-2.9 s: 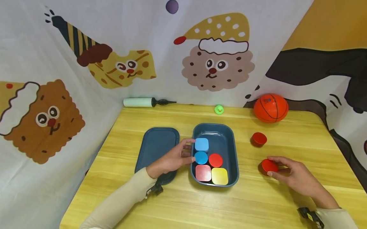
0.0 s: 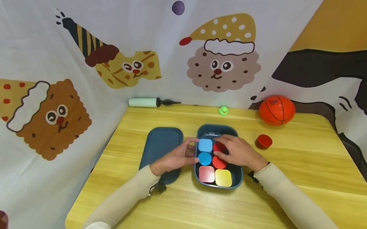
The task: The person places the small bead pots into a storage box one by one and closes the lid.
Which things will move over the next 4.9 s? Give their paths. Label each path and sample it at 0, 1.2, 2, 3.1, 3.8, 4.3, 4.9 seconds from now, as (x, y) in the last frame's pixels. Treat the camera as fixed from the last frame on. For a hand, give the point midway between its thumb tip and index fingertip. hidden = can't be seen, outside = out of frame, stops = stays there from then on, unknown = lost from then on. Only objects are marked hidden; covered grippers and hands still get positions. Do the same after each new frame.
round red bead pot: (264, 141) (264, 141) (265, 141) (250, 131) (223, 128) (213, 131) (208, 134)
right hand: (216, 147) (260, 132) (264, 140) (250, 130) (223, 128) (213, 132) (210, 136)

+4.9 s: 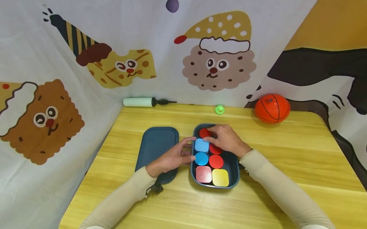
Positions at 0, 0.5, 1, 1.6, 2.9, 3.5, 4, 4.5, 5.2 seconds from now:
dark blue storage box lid: (157, 153) (157, 153) (157, 153) (157, 153) (158, 154) (156, 153) (154, 149) (165, 142) (193, 142)
left hand: (197, 147) (197, 147) (196, 146) (180, 150) (143, 149) (139, 149) (135, 149) (143, 146) (171, 144)
right hand: (206, 136) (209, 133) (213, 132) (191, 142) (165, 152) (172, 150) (171, 151) (184, 145) (218, 128)

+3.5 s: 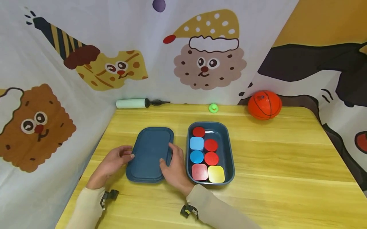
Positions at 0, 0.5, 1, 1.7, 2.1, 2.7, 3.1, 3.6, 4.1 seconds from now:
dark blue storage box lid: (150, 154) (148, 150) (158, 143) (187, 142) (198, 133) (206, 120) (206, 130) (207, 144) (211, 151)
left hand: (133, 151) (128, 151) (136, 148) (164, 145) (175, 141) (182, 131) (182, 121) (183, 123) (188, 130)
right hand: (166, 151) (165, 152) (177, 145) (211, 127) (222, 115) (236, 117) (234, 133) (235, 155) (233, 169)

